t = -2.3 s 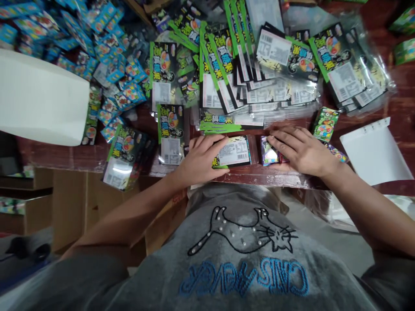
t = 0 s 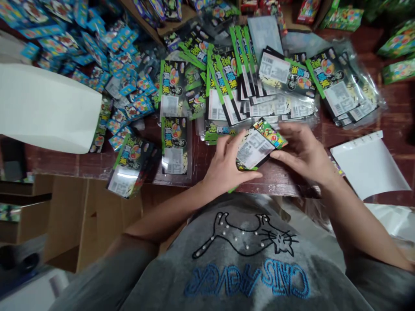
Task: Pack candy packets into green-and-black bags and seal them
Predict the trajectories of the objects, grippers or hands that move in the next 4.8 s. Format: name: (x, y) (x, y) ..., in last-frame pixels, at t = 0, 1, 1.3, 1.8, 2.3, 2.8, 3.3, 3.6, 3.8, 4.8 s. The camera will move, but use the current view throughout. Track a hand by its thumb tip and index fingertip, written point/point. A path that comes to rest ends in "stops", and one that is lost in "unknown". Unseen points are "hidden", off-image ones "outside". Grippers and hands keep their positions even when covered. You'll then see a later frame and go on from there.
green-and-black candy bag: (250, 151) (262, 173) (266, 176) (285, 182) (305, 189) (302, 186) (281, 185) (270, 186) (267, 187) (264, 186)
small round clear sticker: hidden hidden hidden hidden hidden hidden hidden (344, 143) (326, 152) hidden
left hand: (256, 171)/(245, 129) (258, 146)/(260, 139) (266, 150)/(266, 149) (296, 160)/(292, 161) (333, 173)/(334, 175) (318, 166)/(320, 167) (288, 162)/(296, 165) (275, 165)/(278, 161) (271, 165)/(274, 164) (266, 164)/(271, 156)
right hand: (272, 156)/(276, 121) (283, 157)/(286, 144) (284, 153)/(285, 154) (340, 150)/(328, 145) (347, 141)/(341, 139) (377, 176)/(353, 134) (320, 172)/(346, 113) (295, 179)/(342, 146) (290, 179)/(321, 150) (284, 178)/(332, 145)

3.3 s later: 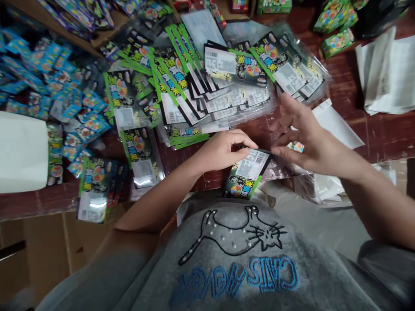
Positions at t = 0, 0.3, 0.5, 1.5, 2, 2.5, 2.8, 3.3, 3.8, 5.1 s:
green-and-black candy bag: (247, 173) (236, 177) (235, 179) (230, 178) (233, 180) (233, 180) (228, 182) (218, 178) (225, 163) (215, 179)
small round clear sticker: hidden (285, 121) (275, 133) hidden hidden (226, 106) hidden hidden hidden hidden
left hand: (249, 150)/(257, 151) (238, 155)/(241, 151) (235, 157)/(239, 155) (229, 156)/(233, 147) (230, 157)/(233, 154) (232, 157)/(234, 152) (232, 160)/(229, 153) (212, 156)/(208, 138) (214, 180)/(208, 163) (213, 157)/(215, 155)
right hand: (274, 153)/(278, 92) (257, 164)/(283, 124) (254, 166)/(270, 132) (245, 166)/(273, 126) (245, 159)/(266, 101) (242, 154)/(227, 111) (237, 156)/(227, 119) (232, 159)/(240, 115) (237, 153)/(257, 119) (224, 161)/(236, 122)

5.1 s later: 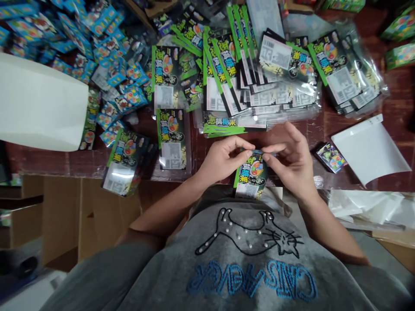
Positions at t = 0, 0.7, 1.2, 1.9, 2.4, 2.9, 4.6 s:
green-and-black candy bag: (251, 175) (257, 176) (252, 177) (254, 179) (235, 175) (135, 148) (122, 157)
green-and-black candy bag: (171, 139) (171, 139) (171, 139) (171, 139) (171, 139) (176, 139) (197, 164)
left hand: (253, 152)/(253, 150) (259, 157)/(260, 156) (252, 159)/(257, 156) (251, 159)/(255, 155) (217, 161)/(217, 138) (145, 167)/(104, 147) (192, 191)/(197, 161)
right hand: (266, 158)/(287, 120) (279, 164)/(279, 157) (263, 161)/(268, 140) (262, 156)/(268, 153) (242, 149)/(235, 140) (152, 115)/(149, 103) (201, 172)/(181, 144)

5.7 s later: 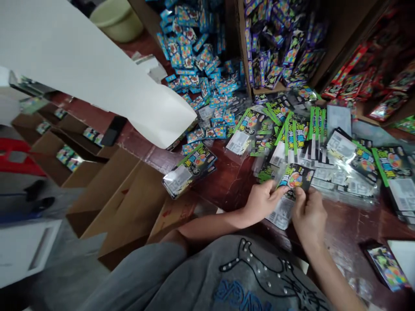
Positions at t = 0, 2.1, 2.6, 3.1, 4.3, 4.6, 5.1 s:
purple candy packet: (387, 267) hidden (399, 265) (375, 257) (381, 243) (368, 243) (351, 243)
blue candy packet: hidden (331, 208) (331, 208) (324, 205) (300, 213) (300, 213) (304, 213)
red candy packet: hidden hidden hidden hidden (400, 113) (365, 261) (359, 244)
green candy packet: hidden hidden hidden hidden outside (388, 276) (393, 275)
right hand: (298, 189)/(298, 191) (388, 214)/outside (378, 269)/(396, 254) (341, 255)/(366, 232) outside (396, 276)/(397, 256) (359, 280)/(408, 252)

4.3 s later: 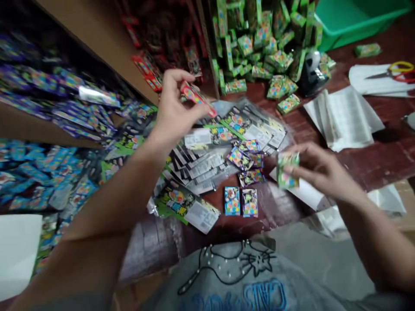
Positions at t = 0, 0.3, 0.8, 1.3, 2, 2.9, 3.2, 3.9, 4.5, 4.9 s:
green-and-black candy bag: (189, 206) (189, 206) (189, 206) (196, 235) (192, 231) (197, 234) (201, 227) (203, 224) stops
purple candy packet: (250, 202) (251, 204) (253, 207) (248, 200) (232, 224) (221, 229) (215, 227) hidden hidden hidden
blue candy packet: (232, 200) (232, 200) (235, 198) (235, 188) (231, 213) hidden hidden hidden hidden hidden
red candy packet: (198, 98) (269, 208) (266, 194) (266, 194) (266, 194) (266, 194) (257, 202) (235, 222) (230, 219) (232, 219)
green candy packet: (288, 170) (287, 203) (284, 203) (277, 199) (277, 199) (277, 199) (277, 199) (260, 212) (243, 226) (242, 224)
left hand: (213, 115)/(212, 87) (263, 218)/(276, 216) (242, 226)/(256, 201) (199, 255)/(203, 218) (197, 249)/(188, 218) (201, 250)/(195, 218) (202, 245)/(197, 215) (206, 241)/(204, 211) stops
right hand: (285, 167)/(285, 155) (286, 201)/(283, 184) (274, 226)/(278, 183) (235, 221)/(231, 199) (224, 239)/(215, 221) (230, 241)/(218, 217) (234, 239)/(225, 201) (235, 237)/(225, 218) (238, 252)/(224, 211) (232, 235)/(220, 212)

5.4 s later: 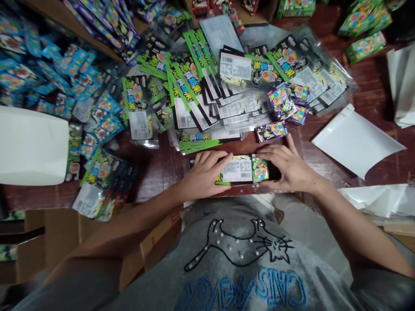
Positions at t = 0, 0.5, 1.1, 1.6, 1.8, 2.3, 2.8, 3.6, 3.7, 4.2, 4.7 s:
green-and-black candy bag: (227, 169) (240, 156) (258, 176) (255, 175) (255, 177) (261, 181) (268, 184) (290, 187) (291, 187) (290, 187) (269, 195)
white sticker sheet: (355, 142) (355, 142) (355, 142) (355, 142) (355, 142) (355, 142) (355, 142) (345, 148) (342, 152) (352, 153) (350, 145)
green candy packet: (260, 168) (264, 139) (262, 136) hidden hidden hidden hidden hidden hidden hidden hidden
left hand: (227, 183)/(233, 154) (244, 178)/(229, 136) (253, 168)/(251, 138) (251, 166)/(253, 143) (250, 165)/(251, 149) (259, 153)/(259, 151) (274, 162)/(271, 159) (311, 165)/(314, 163) (310, 165)/(314, 163) (312, 167)/(316, 165) (271, 171)/(272, 167)
right hand: (263, 183)/(258, 155) (267, 164)/(272, 133) (271, 143)/(267, 132) (272, 162)/(268, 143) (276, 165)/(281, 153) (280, 166)/(277, 157) (293, 167)/(284, 170) (380, 132)/(370, 121) (373, 119)/(359, 107) (389, 129)/(377, 132) (295, 177)/(283, 152)

